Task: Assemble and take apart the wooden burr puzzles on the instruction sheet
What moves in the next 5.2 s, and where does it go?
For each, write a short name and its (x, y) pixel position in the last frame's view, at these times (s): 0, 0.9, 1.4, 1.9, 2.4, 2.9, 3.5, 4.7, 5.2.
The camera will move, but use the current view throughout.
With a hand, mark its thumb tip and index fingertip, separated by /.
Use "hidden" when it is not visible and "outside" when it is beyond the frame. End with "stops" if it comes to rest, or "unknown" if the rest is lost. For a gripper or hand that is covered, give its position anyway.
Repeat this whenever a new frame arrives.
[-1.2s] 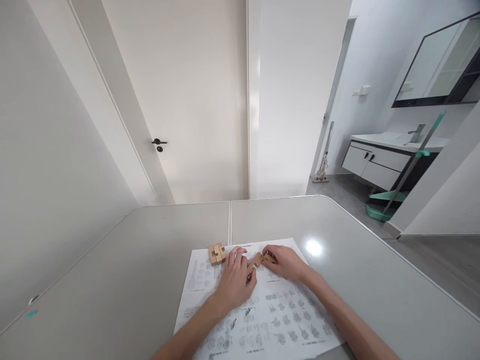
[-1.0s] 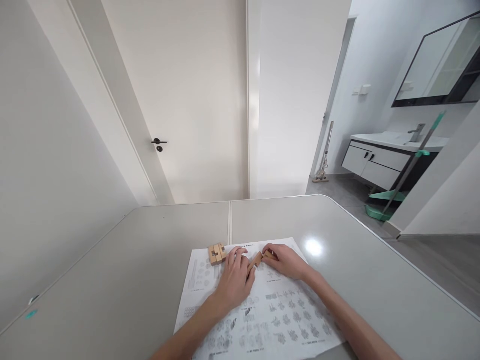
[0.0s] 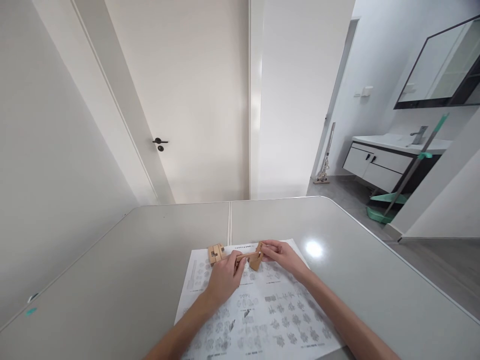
dark slotted wooden puzzle slat: (257, 257) (254, 253) (256, 255) (257, 255) (255, 249) (252, 252) (251, 253) (247, 253) (248, 251)
left hand: (244, 259)/(244, 262) (239, 254)/(240, 258) (243, 258)/(243, 262) (243, 260)/(243, 263) (238, 250)/(239, 257) (240, 251)/(240, 260) (246, 257)/(246, 266) stops
right hand: (263, 247)/(257, 244) (261, 254)/(255, 237) (260, 250)/(260, 252) (260, 249)/(256, 253) (260, 250)/(252, 238) (256, 254)/(250, 236) (257, 256)/(245, 242) (256, 257)/(251, 263) (258, 251)/(256, 263)

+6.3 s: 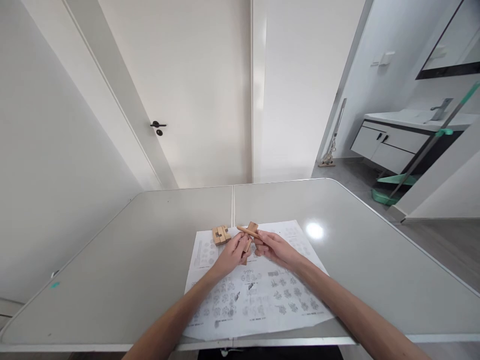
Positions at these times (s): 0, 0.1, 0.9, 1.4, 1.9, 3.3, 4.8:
dark slotted wooden puzzle slat: (251, 235) (250, 234) (240, 225) (238, 223) (238, 223) (244, 228) (247, 228)
dark slotted wooden puzzle slat: (248, 232) (248, 231) (240, 224) (238, 223) (238, 223) (242, 228) (248, 227)
dark C-notched wooden puzzle slat: (244, 257) (244, 257) (244, 257) (245, 252) hidden (253, 229) (248, 227)
left hand: (250, 236)/(250, 247) (249, 236)/(249, 246) (238, 228)/(243, 237) (236, 225)/(242, 231) (235, 226)/(242, 232) (243, 230)/(245, 241) (244, 234)/(244, 237)
right hand: (261, 231)/(256, 242) (260, 232)/(254, 242) (258, 233)/(251, 228) (245, 265)/(241, 238) unknown

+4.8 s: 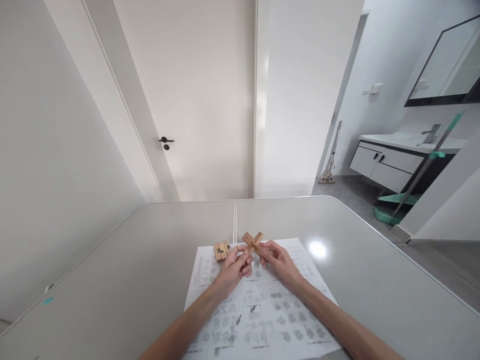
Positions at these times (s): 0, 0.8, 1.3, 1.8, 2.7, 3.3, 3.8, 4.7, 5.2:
dark slotted wooden puzzle slat: (252, 244) (258, 245) (279, 233) (283, 233) stops
dark slotted wooden puzzle slat: (253, 243) (258, 245) (279, 233) (283, 233) stops
dark C-notched wooden puzzle slat: (253, 244) (258, 245) (279, 233) (283, 233) stops
light notched wooden puzzle bar: (217, 252) (217, 252) (219, 251) (221, 250) (245, 277) (242, 272) (244, 256) (247, 255) (250, 257)
light notched wooden puzzle bar: (227, 249) (227, 249) (228, 251) (228, 249) (257, 278) (256, 277) (259, 262) (255, 249) (251, 257)
light notched wooden puzzle bar: (222, 251) (222, 251) (225, 252) (225, 250) (254, 275) (258, 284) stops
left hand: (249, 250)/(248, 253) (246, 248)/(246, 242) (238, 259)/(233, 236) (235, 255)/(228, 243) (265, 302)/(265, 272) (250, 294)/(248, 265) (252, 274)/(249, 246) (257, 265)/(249, 245) (258, 270)/(251, 247)
right hand: (263, 249)/(260, 250) (262, 253)/(258, 255) (276, 236)/(275, 238) (282, 234)/(280, 236) (259, 252)/(260, 257) (256, 298)/(258, 270) (260, 270)/(266, 258) (262, 254)/(253, 249) (259, 254)/(257, 251)

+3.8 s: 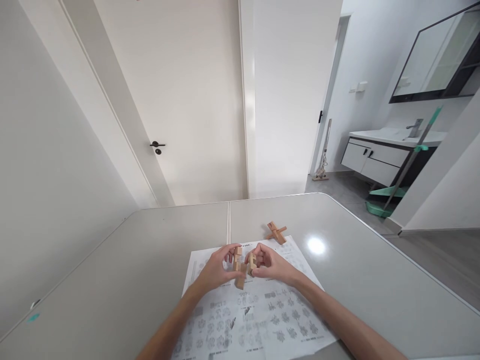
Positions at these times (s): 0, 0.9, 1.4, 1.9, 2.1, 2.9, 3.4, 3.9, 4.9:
light notched wooden puzzle bar: (237, 259) (240, 258) (243, 259) (246, 264) stops
light notched wooden puzzle bar: (251, 264) (247, 252) (243, 260) stops
left hand: (245, 277)/(242, 249) (250, 268)/(242, 247) (252, 272)/(244, 249) (254, 279)/(249, 253) (246, 262)/(250, 253) (254, 283)/(250, 255) (254, 284)/(250, 257) stops
right hand: (252, 273)/(258, 260) (254, 256)/(245, 251) (251, 257)/(249, 253) (250, 258)/(251, 256) (251, 257)/(250, 257) (251, 257)/(251, 258) stops

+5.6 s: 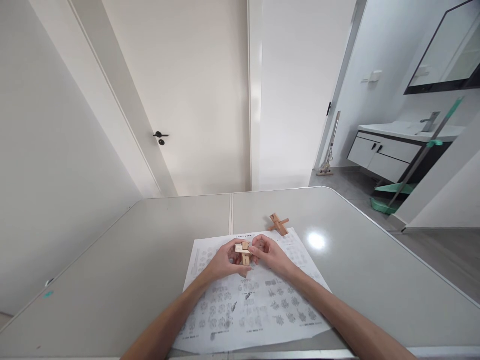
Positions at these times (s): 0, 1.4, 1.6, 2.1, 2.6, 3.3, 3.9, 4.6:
light notched wooden puzzle bar: (246, 253) (237, 239) (237, 238) (239, 240) (244, 246) (246, 247) (242, 242) (242, 242)
light notched wooden puzzle bar: (244, 249) (234, 234) (236, 234) (238, 236) (242, 241) (244, 241) (240, 238) (240, 237)
light notched wooden puzzle bar: (244, 275) (246, 263) (246, 262) (250, 240) (250, 243) (251, 245) (260, 242) (256, 245)
left hand: (252, 270)/(249, 247) (245, 246)/(237, 228) (246, 248)/(238, 229) (247, 249)/(239, 231) (252, 257)/(245, 235) (253, 259)/(247, 236) (251, 253)/(242, 231) (250, 252)/(241, 231)
right hand: (251, 247)/(253, 248) (244, 277)/(244, 252) (245, 277)/(246, 260) (255, 239)/(251, 238) (255, 241)/(246, 242) (254, 245)/(249, 249) (265, 230)/(258, 245) (258, 237)/(258, 248)

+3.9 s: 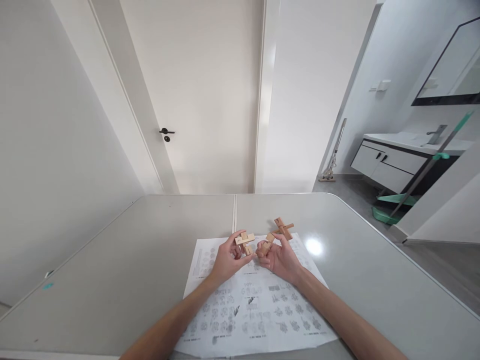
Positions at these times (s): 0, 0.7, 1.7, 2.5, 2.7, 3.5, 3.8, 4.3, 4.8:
light notched wooden puzzle bar: (246, 244) (246, 243) (240, 243) (236, 245) (235, 245) (237, 247) (237, 248) (241, 241) (250, 252)
light notched wooden puzzle bar: (267, 245) (262, 247) (266, 246) (262, 248) (261, 246) (257, 254) (258, 260) (254, 255) (257, 253)
left hand: (255, 256)/(246, 233) (255, 254)/(246, 233) (236, 233)/(244, 233) (235, 234)/(240, 233) (234, 234)/(240, 233) (237, 235)/(242, 234) (238, 235)/(243, 235) (248, 246)/(246, 236) (257, 264)/(252, 240)
right hand: (271, 233)/(263, 248) (264, 239)/(263, 251) (267, 233)/(260, 238) (259, 244)/(253, 240) (258, 250)/(254, 240) (255, 264)/(250, 249) (256, 272)/(249, 258) (255, 258)/(249, 253) (259, 250)/(250, 250)

